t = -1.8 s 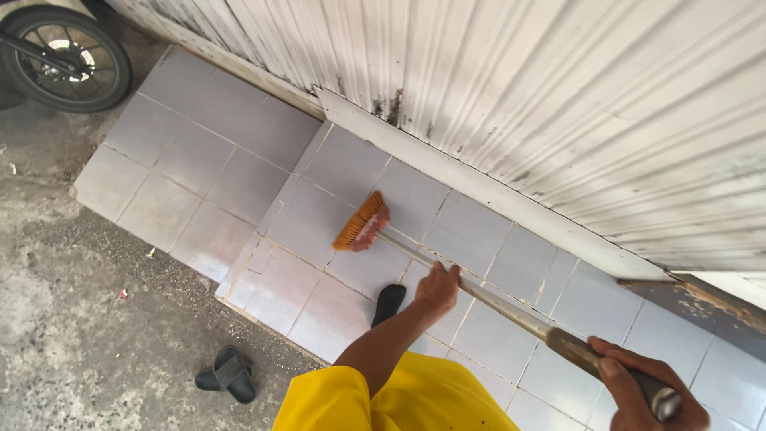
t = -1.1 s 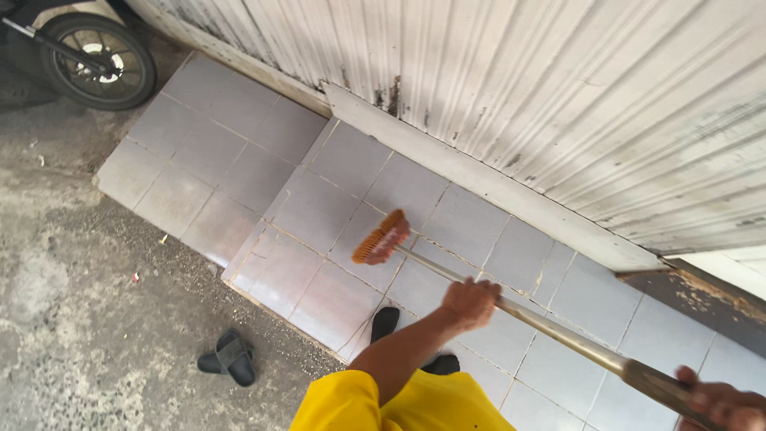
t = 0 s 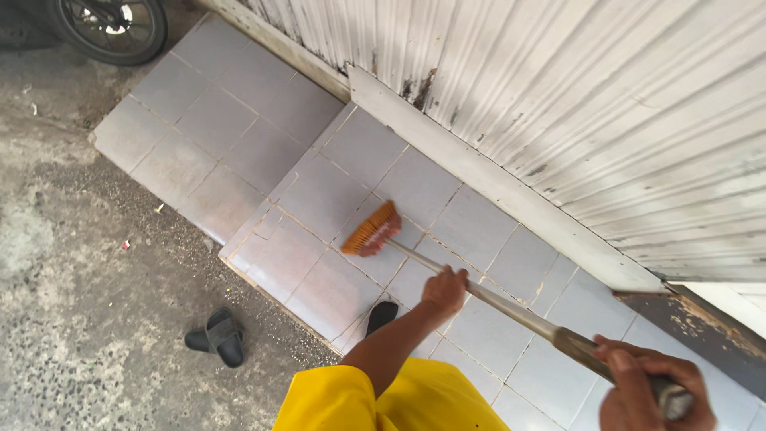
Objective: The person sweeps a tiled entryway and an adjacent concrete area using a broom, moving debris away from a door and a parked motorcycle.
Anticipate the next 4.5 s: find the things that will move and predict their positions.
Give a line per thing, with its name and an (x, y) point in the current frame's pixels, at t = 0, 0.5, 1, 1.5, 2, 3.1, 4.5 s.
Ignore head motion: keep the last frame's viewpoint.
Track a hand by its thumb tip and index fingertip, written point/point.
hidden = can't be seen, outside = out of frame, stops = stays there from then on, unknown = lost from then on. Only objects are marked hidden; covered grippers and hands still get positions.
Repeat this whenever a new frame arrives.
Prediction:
orange-bristled broom with metal handle: (485, 295) (549, 337) (368, 254) (425, 274) (529, 343) (435, 329) (388, 330)
left hand: (463, 285)/(462, 277) (522, 328)/(518, 317) (352, 244)/(356, 236) (407, 266)/(409, 256) (508, 339)/(507, 332) (419, 312)/(418, 304) (369, 313)/(367, 304)
right hand: (625, 363)/(632, 372) (762, 419)/outside (459, 299)/(470, 296) (537, 324)/(547, 331) (716, 397)/(709, 378) (584, 398)/(596, 413) (488, 380)/(500, 385)

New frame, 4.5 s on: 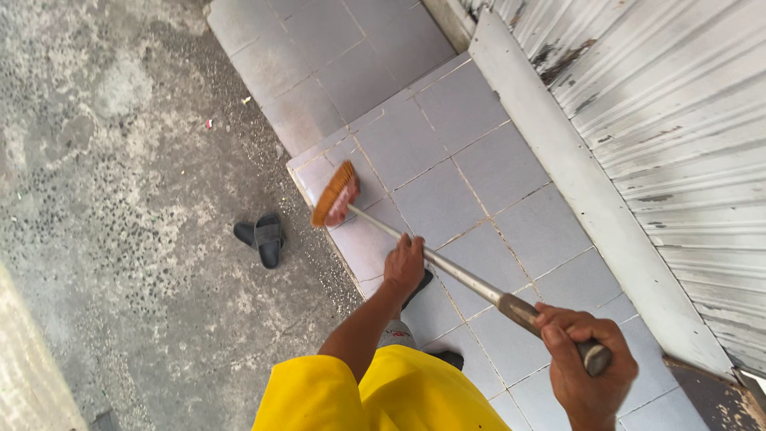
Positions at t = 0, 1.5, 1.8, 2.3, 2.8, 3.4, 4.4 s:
orange-bristled broom with metal handle: (445, 265) (584, 357) (633, 399) outside (596, 315) (612, 335) (676, 390)
left hand: (419, 251)/(419, 243) (532, 312)/(538, 296) (576, 351)/(577, 343) (619, 408)/(618, 401) (539, 268)/(544, 258) (561, 295)/(571, 286) (618, 342)/(624, 335)
right hand: (555, 328)/(570, 334) outside outside outside outside outside outside

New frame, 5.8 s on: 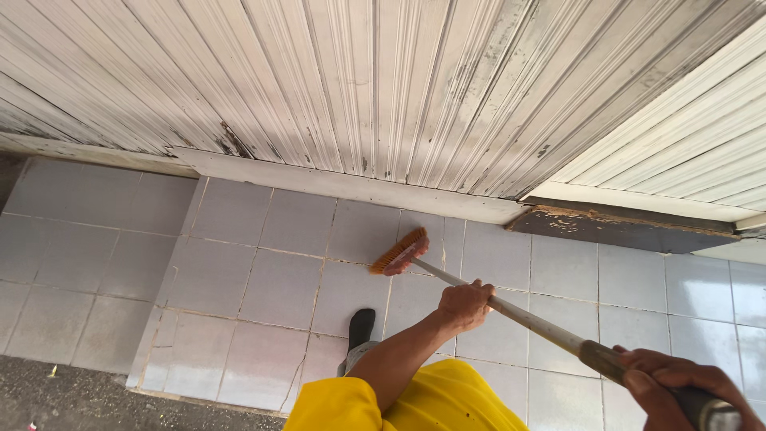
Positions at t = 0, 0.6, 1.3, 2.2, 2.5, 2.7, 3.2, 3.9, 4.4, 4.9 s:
orange-bristled broom with metal handle: (507, 309) (404, 273) (498, 308) (398, 265) (436, 279) (464, 295) (458, 322) (355, 302) (476, 343) (401, 312)
left hand: (488, 304)/(485, 297) (387, 272)/(383, 259) (482, 302)/(477, 297) (381, 265)/(372, 241) (418, 272)/(417, 255) (448, 292)/(449, 277) (445, 316)/(444, 304) (343, 292)/(345, 277) (460, 335)/(456, 327) (383, 299)/(386, 294)
right hand: (642, 373)/(656, 380) (491, 318)/(501, 311) (627, 363)/(640, 371) (472, 315)/(485, 312) (521, 340)/(532, 343) (557, 372)/(570, 378) (580, 430)/outside (415, 359)/(425, 355) (629, 419)/(647, 430) (537, 380)/(544, 394)

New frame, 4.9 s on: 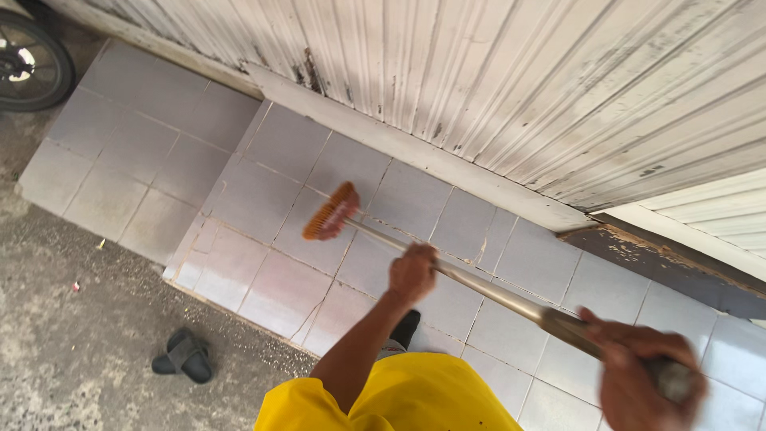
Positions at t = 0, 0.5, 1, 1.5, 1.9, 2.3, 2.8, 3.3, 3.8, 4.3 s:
orange-bristled broom with metal handle: (460, 274) (418, 270) (552, 331) (529, 347) (360, 299) (433, 324) (568, 391) (415, 345) (369, 316) (502, 372)
left hand: (433, 262)/(435, 257) (398, 259)/(395, 247) (520, 314)/(515, 307) (494, 331)/(492, 324) (352, 289)/(349, 273) (414, 310)/(413, 298) (534, 370)/(531, 359) (392, 321)/(392, 315) (362, 299)/(361, 290) (481, 361)/(479, 352)
right hand: (618, 349)/(625, 364) (515, 319)/(526, 316) (731, 419)/outside outside (432, 352)/(441, 350) (536, 391)/(548, 397) outside (545, 422)/outside (438, 381)/(447, 379) (669, 416)/outside

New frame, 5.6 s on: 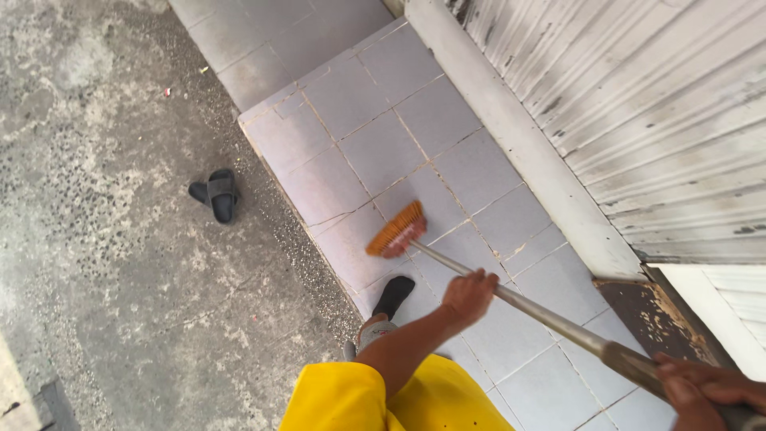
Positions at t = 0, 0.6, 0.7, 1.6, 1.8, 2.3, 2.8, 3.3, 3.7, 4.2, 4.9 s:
orange-bristled broom with metal handle: (515, 298) (435, 283) (393, 254) (525, 408) outside (579, 399) (565, 337) (661, 416) (560, 328) (544, 311) (629, 403)
left hand: (488, 288)/(490, 281) (414, 270)/(417, 264) (377, 240)/(380, 235) (488, 371)/(489, 359) (548, 418)/(547, 408) (522, 334)/(522, 329) (510, 297)/(514, 286) (623, 390)/(618, 377) (510, 289)/(513, 277) (503, 278)/(508, 260) (587, 370)/(590, 356)
right hand: (657, 360)/(674, 375) (594, 370)/(612, 394) (513, 326)/(529, 343) outside outside outside outside outside outside outside outside

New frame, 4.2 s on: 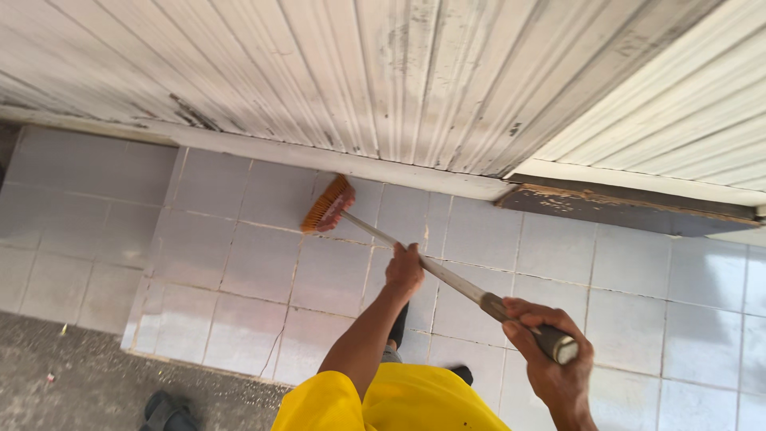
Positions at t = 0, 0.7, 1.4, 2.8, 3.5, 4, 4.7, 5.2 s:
orange-bristled broom with metal handle: (438, 271) (533, 299) (406, 245) (431, 296) (582, 334) (569, 329) (480, 313) (612, 365)
left hand: (418, 262)/(415, 246) (511, 293)/(510, 281) (394, 241)/(398, 228) (405, 280)/(408, 263) (546, 318)/(540, 308) (535, 319)/(530, 308) (447, 299)/(445, 286) (579, 355)/(573, 348)
right hand: (511, 327)/(522, 321) (640, 384)/(652, 387) (458, 295)/(468, 290) (519, 370)/(530, 361) (742, 416)/(758, 419) outside (599, 375)/(611, 370) outside

